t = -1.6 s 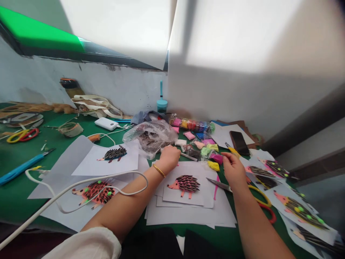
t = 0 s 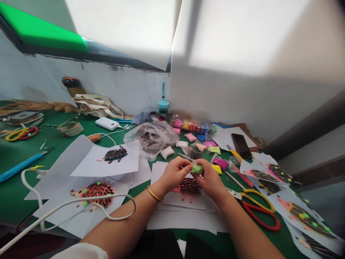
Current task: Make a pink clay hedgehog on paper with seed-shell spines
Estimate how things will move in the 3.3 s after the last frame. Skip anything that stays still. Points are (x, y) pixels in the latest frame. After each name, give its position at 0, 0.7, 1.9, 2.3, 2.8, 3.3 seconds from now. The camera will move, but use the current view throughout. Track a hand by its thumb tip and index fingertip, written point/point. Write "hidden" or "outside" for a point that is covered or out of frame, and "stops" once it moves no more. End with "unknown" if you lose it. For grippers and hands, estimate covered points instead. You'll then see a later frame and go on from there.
light green clay packet: (197, 169) (193, 163) (190, 165) (190, 167) (190, 169) (189, 164)
left hand: (193, 166)/(192, 168) (189, 164)/(193, 162) (191, 168)/(187, 168) (190, 167)/(190, 168) (191, 170)/(189, 172) (190, 167)/(191, 159)
right hand: (193, 171)/(194, 165) (199, 166)/(195, 164) (193, 170)/(190, 168) (189, 173)/(188, 162) (194, 171)/(191, 170) (194, 169)/(191, 168)

